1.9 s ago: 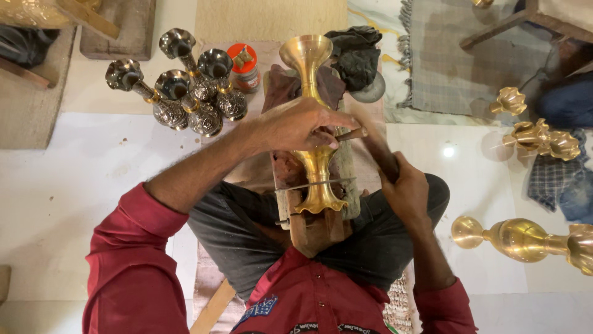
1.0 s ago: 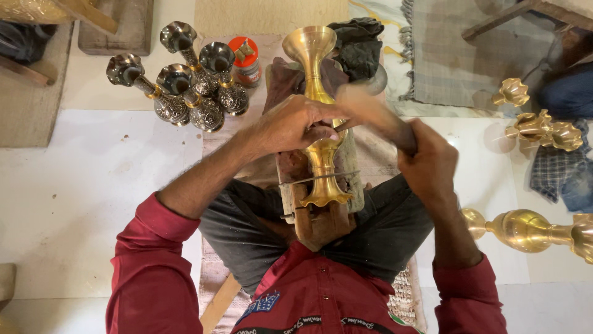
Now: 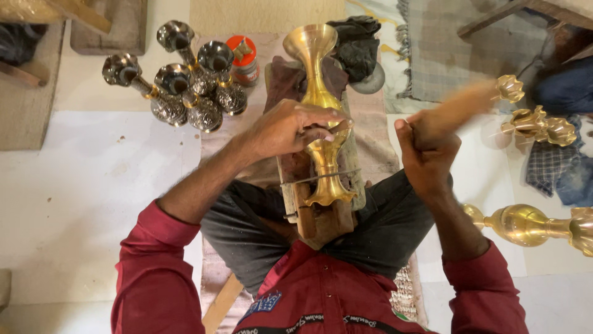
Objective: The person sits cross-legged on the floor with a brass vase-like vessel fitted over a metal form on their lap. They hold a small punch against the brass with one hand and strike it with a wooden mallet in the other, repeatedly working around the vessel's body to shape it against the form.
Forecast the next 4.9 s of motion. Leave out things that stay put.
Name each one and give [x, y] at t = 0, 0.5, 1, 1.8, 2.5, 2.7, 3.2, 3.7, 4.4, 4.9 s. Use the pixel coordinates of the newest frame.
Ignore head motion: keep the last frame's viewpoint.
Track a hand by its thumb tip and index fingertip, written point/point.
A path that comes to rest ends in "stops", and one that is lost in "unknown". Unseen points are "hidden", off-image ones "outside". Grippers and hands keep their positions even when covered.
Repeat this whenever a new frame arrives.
wooden mallet stick: [451, 113] [396, 105] [366, 120] [369, 146] [409, 124] [395, 123] [401, 126] [419, 131] [420, 139] [444, 129]
small metal punch: [338, 127] [333, 129] [335, 123] [336, 112] [346, 117] [345, 118] [348, 120] [351, 121] stops
left hand: [326, 136]/[347, 116] [325, 141]/[341, 122] [319, 143]/[331, 131] [337, 127]/[339, 101] [338, 133]/[350, 108] [334, 130]/[352, 104] [342, 134]/[357, 109] [341, 137]/[358, 111] [343, 139]/[363, 113] [343, 138]/[363, 109]
right hand: [399, 131]/[406, 120] [397, 136]/[406, 122] [401, 129]/[402, 113] [375, 179]/[388, 148] [401, 153]/[414, 118] [413, 152]/[421, 116] [418, 154]/[424, 124] [418, 154]/[431, 126] [413, 162]/[429, 136] [415, 162]/[435, 134]

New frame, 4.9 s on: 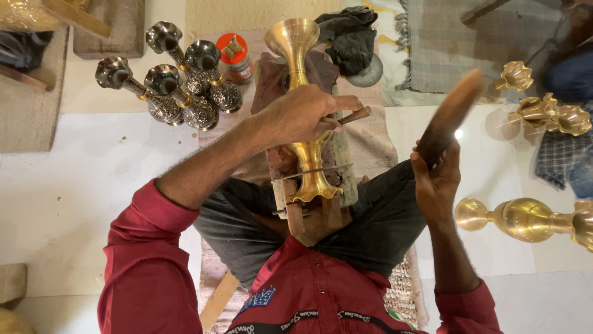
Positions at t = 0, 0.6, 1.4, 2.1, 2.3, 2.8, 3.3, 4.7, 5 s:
wooden mallet stick: [446, 121] [371, 143] [409, 104] [406, 112] [425, 95] [388, 112] [387, 112] [394, 94] [414, 91]
small metal punch: [352, 117] [342, 113] [338, 114] [342, 115] [343, 115] [345, 117] [347, 117] [334, 115] [336, 115]
left hand: [341, 133]/[361, 103] [336, 133]/[352, 102] [335, 132]/[346, 101] [335, 131]/[347, 99] [337, 133]/[353, 98] [332, 136]/[352, 104] [334, 131]/[351, 103] [329, 131]/[335, 100] [327, 129]/[337, 99]
right hand: [416, 156]/[435, 127] [391, 169]/[394, 137] [404, 135]/[419, 98] [399, 136]/[417, 102] [401, 138]/[422, 103] [400, 140]/[413, 114] [398, 143]/[413, 113] [401, 125]/[408, 88] [398, 128]/[411, 91]

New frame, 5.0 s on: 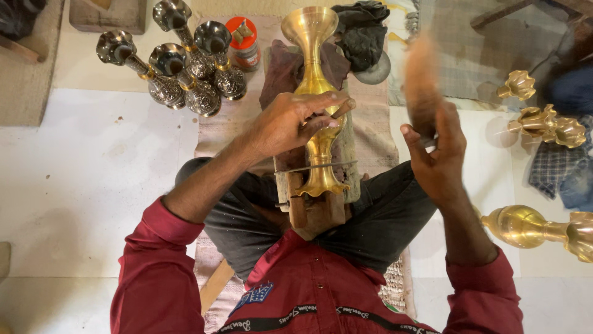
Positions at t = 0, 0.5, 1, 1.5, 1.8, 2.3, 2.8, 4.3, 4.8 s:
wooden mallet stick: [422, 93] [393, 100] [380, 102] [381, 99] [364, 112] [378, 91] [363, 97] [402, 97] [369, 110]
small metal punch: [341, 110] [344, 112] [344, 114] [346, 113] [331, 111] [329, 110] [324, 111] [339, 116] [317, 108]
left hand: [331, 125]/[344, 94] [332, 126]/[346, 95] [336, 127]/[351, 100] [337, 129]/[352, 100] [322, 124]/[333, 101] [322, 127]/[328, 100] [323, 129]/[332, 106] [324, 127]/[344, 102] [316, 123]/[321, 92]
right hand: [402, 128]/[420, 92] [404, 128]/[417, 99] [404, 132]/[413, 104] [400, 137]/[406, 104] [388, 145]/[386, 110] [400, 120]/[409, 80] [404, 123]/[399, 84] [408, 129]/[422, 93] [400, 142]/[393, 107]

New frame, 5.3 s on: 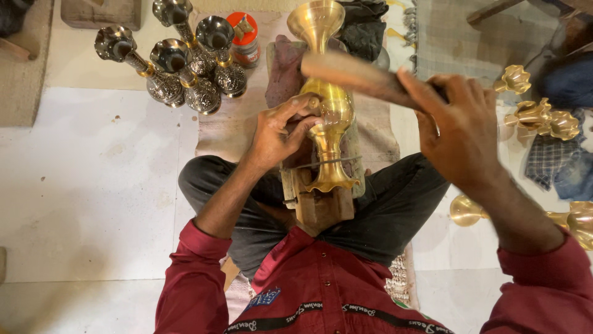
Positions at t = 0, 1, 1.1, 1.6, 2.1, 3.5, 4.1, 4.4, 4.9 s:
wooden mallet stick: [372, 81] [387, 87] [382, 96] [380, 96] [387, 96] [363, 84] [370, 96] [373, 93] [381, 102]
left hand: [314, 121]/[314, 94] [315, 121]/[317, 95] [316, 122]/[319, 109] [316, 124]/[320, 110] [318, 121]/[325, 99] [313, 118]/[311, 99] [315, 123]/[317, 110] [313, 123]/[316, 108] [314, 124]/[319, 111]
right hand: [417, 107]/[402, 78] [424, 112]/[409, 83] [432, 105]/[407, 85] [427, 111]/[409, 84] [429, 114]/[418, 86] [415, 100]/[384, 77] [427, 100]/[394, 83] [422, 110]/[400, 85] [428, 101]/[405, 86]

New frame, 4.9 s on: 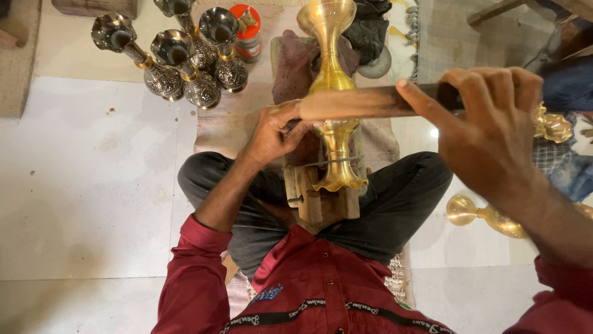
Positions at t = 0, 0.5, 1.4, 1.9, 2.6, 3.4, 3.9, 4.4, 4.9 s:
wooden mallet stick: [385, 101] [386, 101] [390, 103] [390, 110] [389, 128] [440, 115] [434, 105] [391, 117] [424, 118]
small metal punch: hidden hidden hidden [307, 104] [357, 130] [348, 131] [347, 126] [348, 131] [348, 132]
left hand: [315, 121]/[320, 109] [315, 123]/[321, 111] [316, 121]/[323, 110] [311, 113]/[310, 87] [347, 140]/[369, 118] [340, 144]/[357, 118] [340, 139]/[351, 112] [336, 140]/[354, 120] [339, 142]/[353, 120]
right hand: [432, 102]/[409, 86] [436, 105]/[410, 86] [443, 112]/[412, 97] [419, 145]/[419, 108] [390, 162]/[398, 129] [411, 147]/[437, 119] [411, 145]/[424, 114] [410, 148]/[409, 113] [415, 140]/[423, 110]

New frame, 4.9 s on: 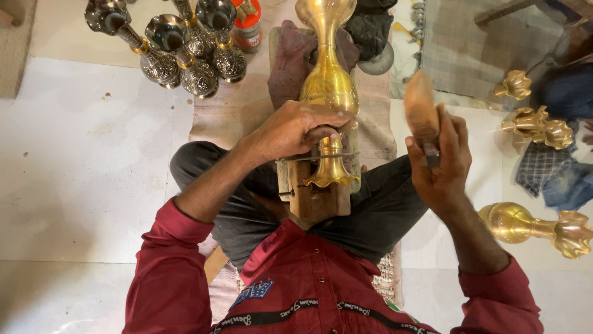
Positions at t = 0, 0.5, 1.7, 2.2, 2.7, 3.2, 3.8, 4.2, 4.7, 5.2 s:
wooden mallet stick: [423, 118] [417, 107] [371, 119] [372, 107] [381, 111] [389, 96] [390, 99] [398, 98] [391, 107] [394, 106]
small metal punch: [346, 128] [336, 121] hidden [327, 118] [334, 114] [334, 116] [333, 115] [335, 113] hidden hidden
left hand: [336, 138]/[351, 116] [331, 135]/[341, 110] [325, 134]/[333, 129] [324, 131]/[322, 116] [334, 131]/[336, 105] [332, 132]/[336, 100] [329, 131]/[329, 101] [331, 132]/[332, 102] [329, 131]/[332, 108] [328, 130]/[333, 100]
right hand: [412, 139]/[421, 109] [411, 136]/[417, 102] [415, 131]/[396, 106] [423, 138]/[399, 105] [414, 139]/[406, 107] [429, 111]/[415, 85] [430, 117]/[418, 90] [430, 121]/[429, 87] [432, 125]/[426, 90] [432, 124]/[422, 97]

